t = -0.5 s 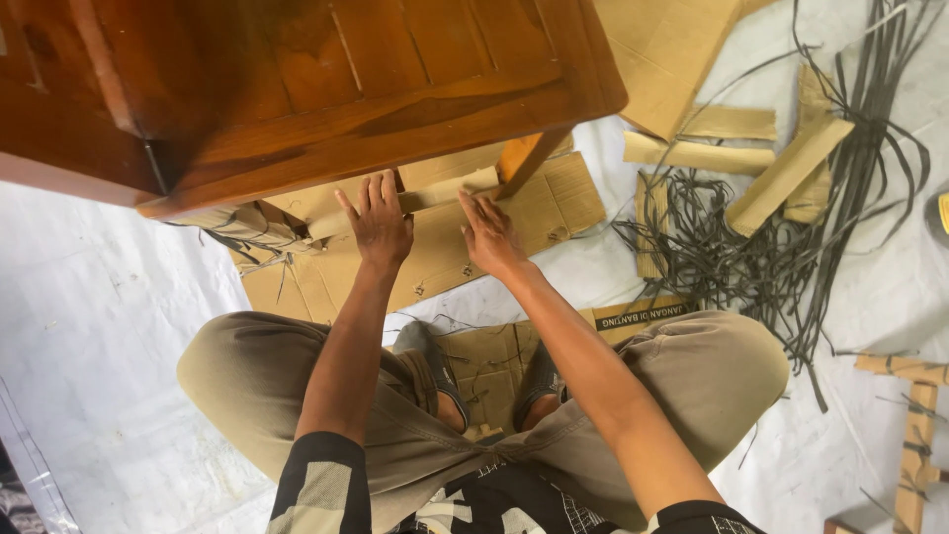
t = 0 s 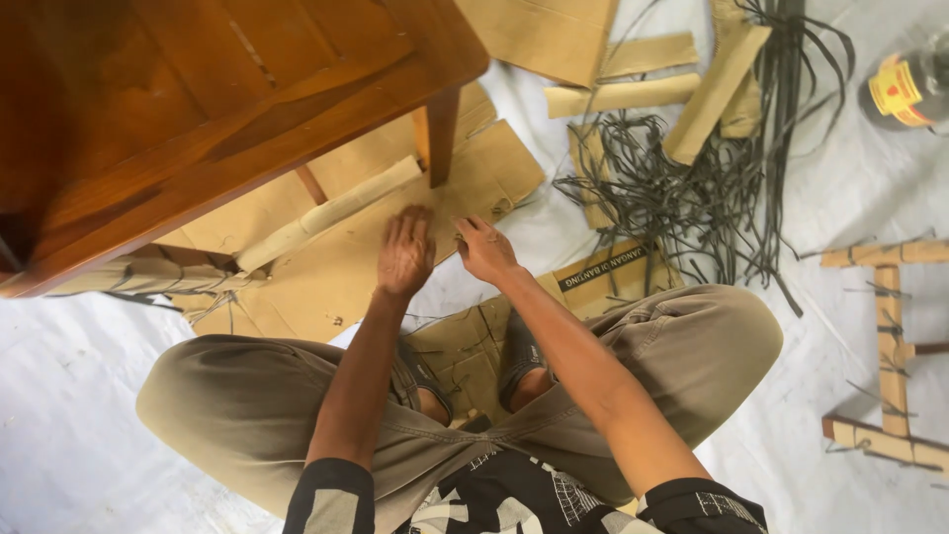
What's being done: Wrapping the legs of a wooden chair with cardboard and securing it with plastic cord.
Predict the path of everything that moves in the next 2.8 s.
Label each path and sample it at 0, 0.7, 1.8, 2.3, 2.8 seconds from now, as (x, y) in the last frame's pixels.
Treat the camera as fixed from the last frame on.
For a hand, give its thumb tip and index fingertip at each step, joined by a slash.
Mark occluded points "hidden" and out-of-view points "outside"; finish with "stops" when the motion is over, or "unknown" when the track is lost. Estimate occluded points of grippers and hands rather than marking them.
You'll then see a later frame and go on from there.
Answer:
short black plastic cord: hidden (571, 263) (478, 245) (481, 227) (433, 250)
left hand: (434, 239)/(431, 209) (485, 283)/(483, 285) (450, 258)/(448, 253) (445, 301)/(447, 296) (394, 210)/(384, 177)
right hand: (457, 243)/(452, 224) (550, 274)/(566, 263) (448, 285)/(444, 279) (474, 230)/(460, 232) (444, 265)/(440, 263)

